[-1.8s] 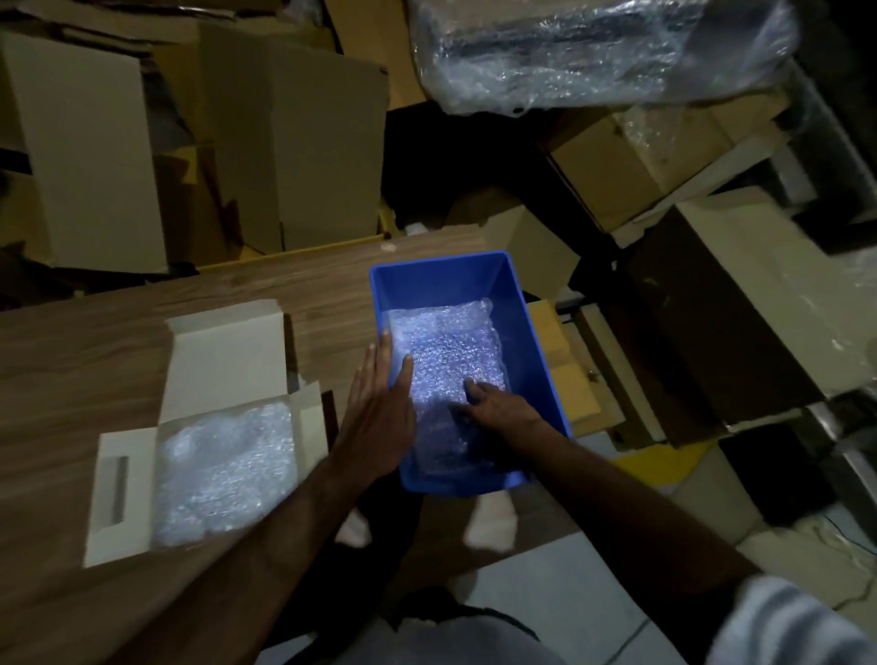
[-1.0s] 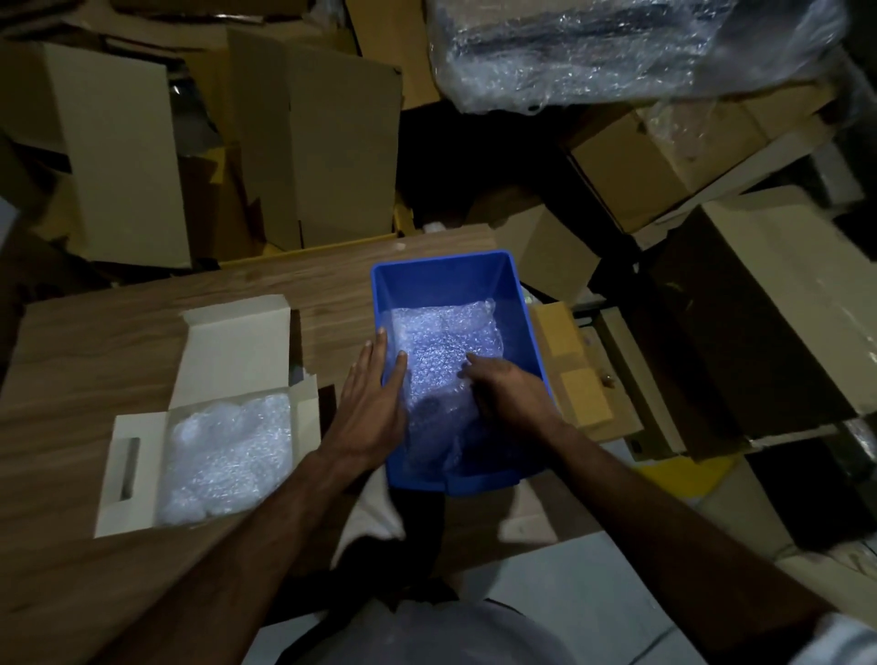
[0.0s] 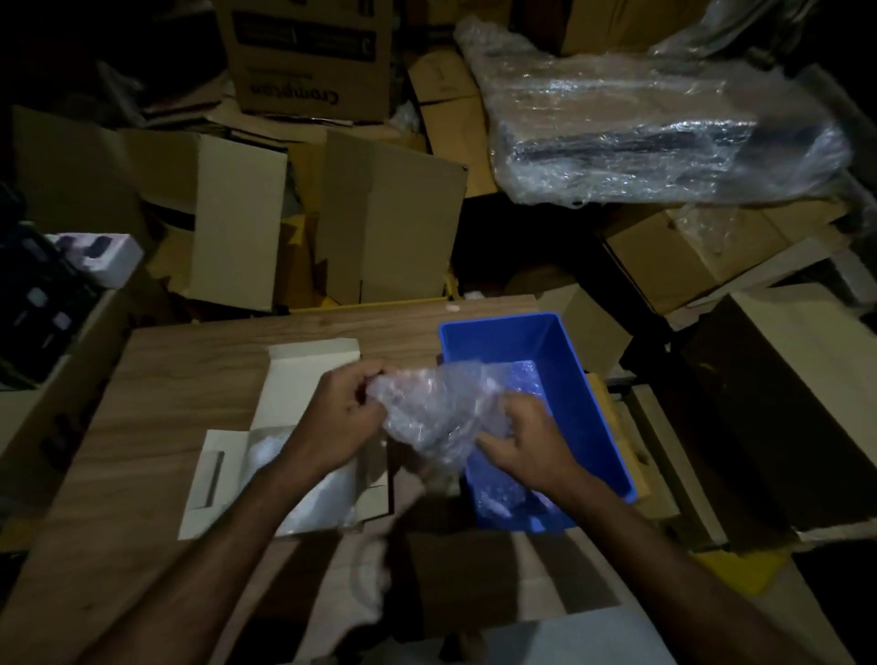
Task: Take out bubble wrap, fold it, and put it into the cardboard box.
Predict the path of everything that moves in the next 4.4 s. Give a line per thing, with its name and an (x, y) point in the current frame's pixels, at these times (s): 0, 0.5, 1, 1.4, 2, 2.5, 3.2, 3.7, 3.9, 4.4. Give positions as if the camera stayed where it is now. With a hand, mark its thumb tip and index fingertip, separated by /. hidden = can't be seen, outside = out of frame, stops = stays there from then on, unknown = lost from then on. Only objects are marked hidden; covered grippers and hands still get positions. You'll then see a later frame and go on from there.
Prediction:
clear bubble wrap sheet: (441, 411) (324, 423) (263, 423) (248, 449) (253, 428) (270, 456) (279, 474) (281, 475) (284, 485) (289, 491)
left hand: (393, 385)/(409, 383) (257, 424)/(310, 409) (229, 430)/(237, 411) (221, 476)/(232, 407) (209, 426)/(230, 403) (239, 477)/(243, 412) (221, 471)/(245, 462) (246, 472)/(258, 458) (247, 492)/(254, 472) (234, 526)/(245, 517)
right hand: (467, 418)/(468, 416) (349, 388)/(342, 397) (295, 420)/(297, 432) (301, 429)/(298, 381) (302, 398)/(301, 391) (293, 480)/(303, 421) (328, 448)/(305, 450) (306, 465)/(300, 437) (314, 471)/(307, 459) (314, 510)/(302, 502)

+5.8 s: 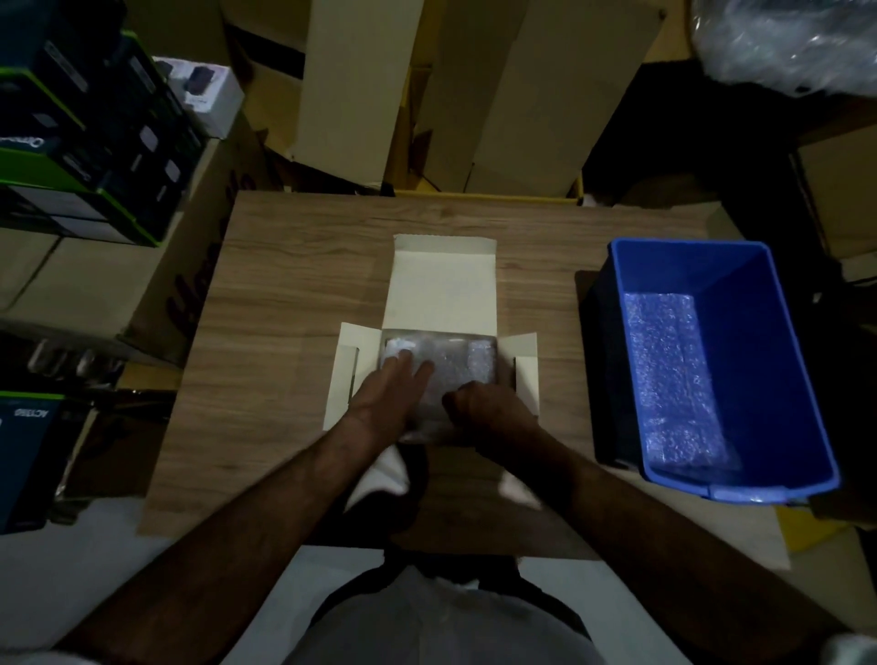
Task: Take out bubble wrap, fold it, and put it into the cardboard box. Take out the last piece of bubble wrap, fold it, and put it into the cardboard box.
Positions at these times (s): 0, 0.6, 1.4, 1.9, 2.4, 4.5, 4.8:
clear bubble wrap sheet: (437, 381) (437, 387) (439, 379) (421, 374) (456, 393) hidden hidden
clear bubble wrap sheet: (674, 384) (674, 384) (674, 384) (674, 384) (674, 384) (473, 367) (444, 379)
left hand: (421, 402)/(421, 352) (419, 407)/(434, 340) (398, 443)/(410, 374) (497, 397)/(496, 337) (630, 407)/(638, 356) (459, 310)/(467, 233) (390, 291)/(410, 301)
right hand: (451, 421)/(453, 402) (474, 405)/(466, 359) (443, 442)/(462, 359) (530, 414)/(546, 336) (682, 456)/(696, 374) (562, 354)/(557, 332) (522, 308)/(511, 316)

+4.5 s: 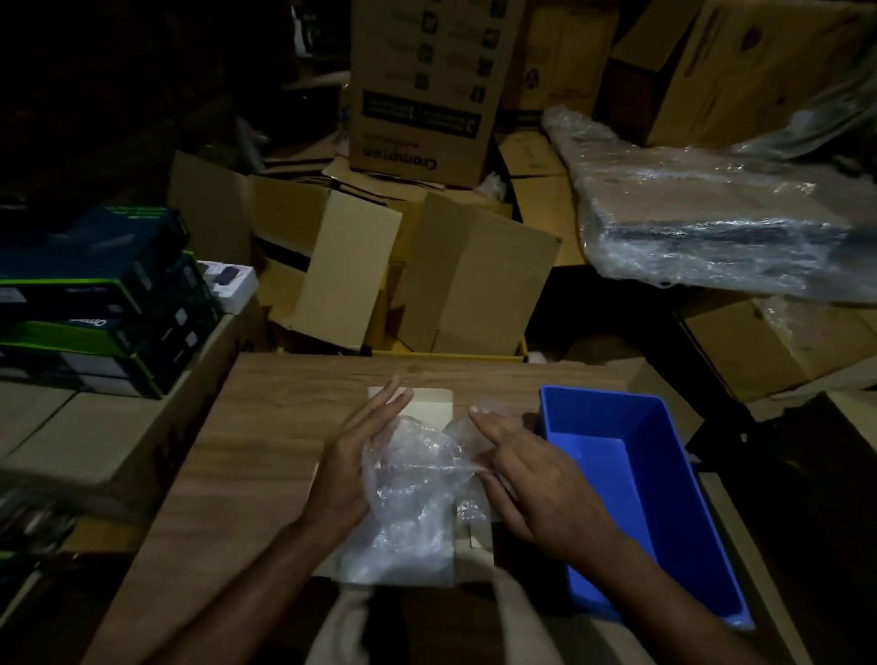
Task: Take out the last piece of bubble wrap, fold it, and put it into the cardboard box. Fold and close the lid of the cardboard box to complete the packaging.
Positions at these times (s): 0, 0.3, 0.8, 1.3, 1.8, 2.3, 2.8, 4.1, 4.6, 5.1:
clear bubble wrap sheet: (418, 487) (395, 496) (401, 503) (411, 511) (399, 524) stops
left hand: (409, 442)/(413, 386) (358, 428)/(373, 436) (349, 435)/(367, 455) (342, 458)/(327, 410) (357, 513)/(346, 498) (353, 512)/(337, 469) (379, 535)/(366, 473) (406, 478)/(364, 476) (402, 490)/(366, 480) (395, 534)/(388, 492)
right hand: (481, 472)/(479, 456) (448, 437)/(442, 443) (435, 482)/(447, 452) (499, 470)/(484, 473) (461, 497)/(461, 493) (465, 491)/(475, 476) (437, 526)/(441, 465) (441, 530)/(437, 475) (404, 556)/(420, 483) (410, 551)/(413, 492)

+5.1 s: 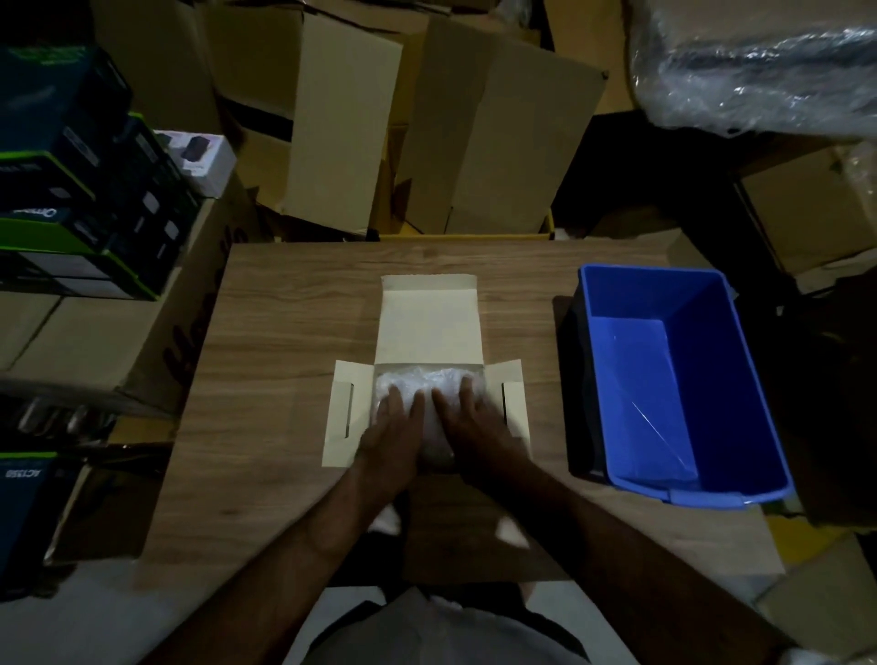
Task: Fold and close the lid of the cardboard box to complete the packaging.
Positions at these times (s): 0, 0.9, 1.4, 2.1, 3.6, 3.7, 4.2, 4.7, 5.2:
small cardboard box with hinged lid: (429, 391) (429, 390) (428, 394) (425, 380) (427, 415) (427, 414) (428, 415) (427, 410) (427, 392)
left hand: (427, 427)/(416, 386) (408, 428)/(403, 383) (406, 438)/(402, 399) (409, 339)/(393, 272) (394, 476)/(399, 454) (395, 476)/(400, 453) (393, 472)/(398, 456) (392, 482)/(402, 446) (389, 472)/(405, 417)
right hand: (443, 442)/(443, 385) (428, 448)/(452, 388) (444, 445)/(456, 409) (442, 354)/(451, 286) (477, 490)/(461, 454) (475, 485)/(464, 454) (481, 467)/(476, 438) (472, 472)/(466, 445) (464, 456)/(462, 425)

